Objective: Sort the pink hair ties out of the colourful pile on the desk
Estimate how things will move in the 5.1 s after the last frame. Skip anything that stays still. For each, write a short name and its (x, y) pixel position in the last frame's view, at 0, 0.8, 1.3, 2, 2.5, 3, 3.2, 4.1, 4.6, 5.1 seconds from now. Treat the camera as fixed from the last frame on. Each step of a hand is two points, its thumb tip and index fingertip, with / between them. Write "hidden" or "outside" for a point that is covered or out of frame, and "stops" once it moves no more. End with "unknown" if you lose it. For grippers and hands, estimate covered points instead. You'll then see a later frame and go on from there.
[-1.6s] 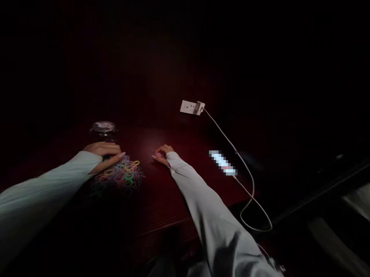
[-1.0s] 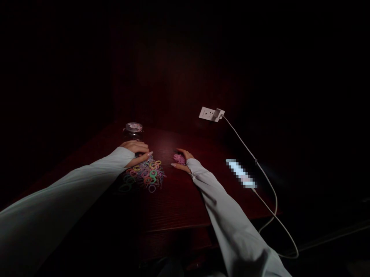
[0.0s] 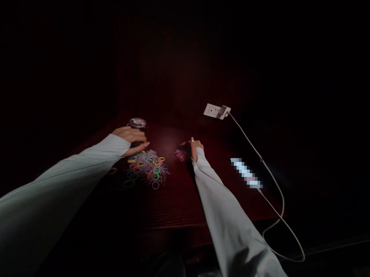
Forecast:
left hand: (149, 143)/(144, 147) (145, 138)/(141, 144) (147, 135)/(141, 148) (151, 142)/(144, 147) (151, 146)/(150, 146) (152, 146)/(155, 145) (151, 148)/(154, 147) (151, 146)/(148, 147) (158, 148)/(150, 154) (157, 146)/(148, 153)
right hand: (188, 135)/(180, 143) (147, 170)/(144, 152) (147, 163)/(147, 155) (146, 159)/(149, 154) (157, 152)/(156, 152) (152, 168)/(149, 164) (150, 174)/(148, 168) (150, 152)/(153, 152) (150, 152)/(156, 150) unknown

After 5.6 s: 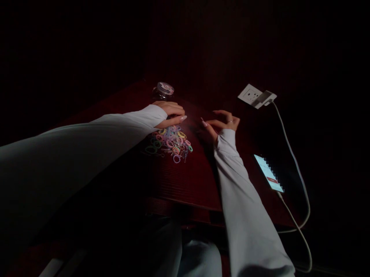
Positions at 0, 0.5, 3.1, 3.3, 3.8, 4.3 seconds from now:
pile of colourful hair ties: (171, 142) (171, 142) (171, 142) (171, 142) (171, 142) (163, 139)
right hand: (203, 127)/(202, 125) (215, 130)/(214, 130) (182, 134)/(183, 130) (182, 133)/(182, 131) (189, 125)/(185, 130) (153, 144)/(153, 120)

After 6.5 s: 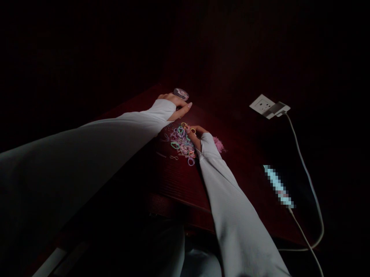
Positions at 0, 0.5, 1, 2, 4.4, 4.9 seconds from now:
right hand: (181, 128)/(185, 132) (174, 130)/(178, 127) (177, 134)/(175, 131) (177, 133)/(179, 135) (180, 129)/(181, 130) (193, 117)/(190, 124)

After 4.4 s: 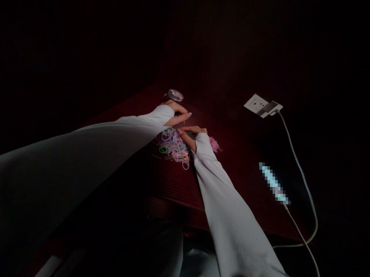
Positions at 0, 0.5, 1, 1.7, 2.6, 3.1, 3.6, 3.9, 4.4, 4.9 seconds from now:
pile of colourful hair ties: (173, 145) (173, 145) (173, 145) (173, 145) (173, 145) (172, 138) (176, 141) (175, 140) (173, 140) (165, 138)
yellow hair tie: hidden hidden (199, 143) (198, 142) (186, 139) hidden hidden hidden hidden hidden
left hand: (191, 115)/(177, 124) (193, 105)/(175, 124) (188, 101)/(174, 123) (188, 104)/(176, 124) (171, 71)/(168, 104) (163, 70)/(167, 97) (178, 98)/(169, 111) (174, 112)/(171, 115) (171, 107)/(172, 110) (172, 106)/(173, 110)
right hand: (175, 130)/(177, 131) (187, 118)/(185, 125) (220, 130)/(217, 136) (203, 138)/(203, 137) (187, 138)/(183, 129) (170, 142)/(167, 136) (181, 134)/(180, 132) (174, 145)/(172, 137) (181, 119)/(179, 120) (167, 124)/(167, 124)

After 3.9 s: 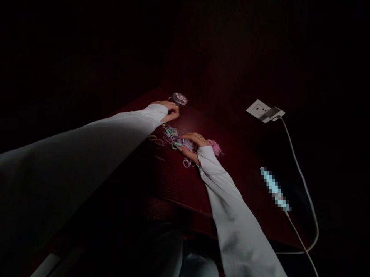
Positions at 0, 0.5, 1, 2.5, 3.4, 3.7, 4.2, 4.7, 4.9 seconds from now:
pile of colourful hair ties: (177, 142) (176, 142) (169, 140) (182, 148) stops
left hand: (177, 115)/(175, 117) (175, 110)/(175, 113) (176, 109)/(176, 113) (196, 124)/(183, 132) (195, 124)/(183, 133) (195, 125)/(185, 132) (195, 124)/(187, 132) (198, 115)/(184, 130) (198, 116)/(182, 130)
right hand: (177, 147)/(176, 139) (184, 122)/(183, 123) (170, 126)/(170, 126) (200, 118)/(197, 126) (192, 123)/(192, 132) (193, 123)/(193, 133) (191, 125)/(190, 136) (187, 127)/(190, 137) (184, 133)/(185, 133)

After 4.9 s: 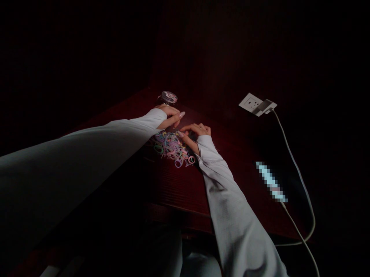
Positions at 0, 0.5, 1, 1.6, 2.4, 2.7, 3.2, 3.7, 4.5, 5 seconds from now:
left hand: (187, 113)/(172, 129) (187, 113)/(171, 128) (184, 114)/(170, 128) (185, 114)/(170, 128) (186, 115)/(171, 129) (185, 116)/(171, 129) (187, 119)/(172, 130) (191, 130)/(176, 135) stops
right hand: (174, 132)/(177, 132) (168, 152)/(166, 132) (183, 146)/(180, 144) (184, 148)/(179, 147) (184, 147)/(180, 146) (184, 146)/(182, 146) (184, 141)/(183, 142) (184, 134)/(184, 135) (184, 145)/(183, 142) (186, 143)/(185, 144)

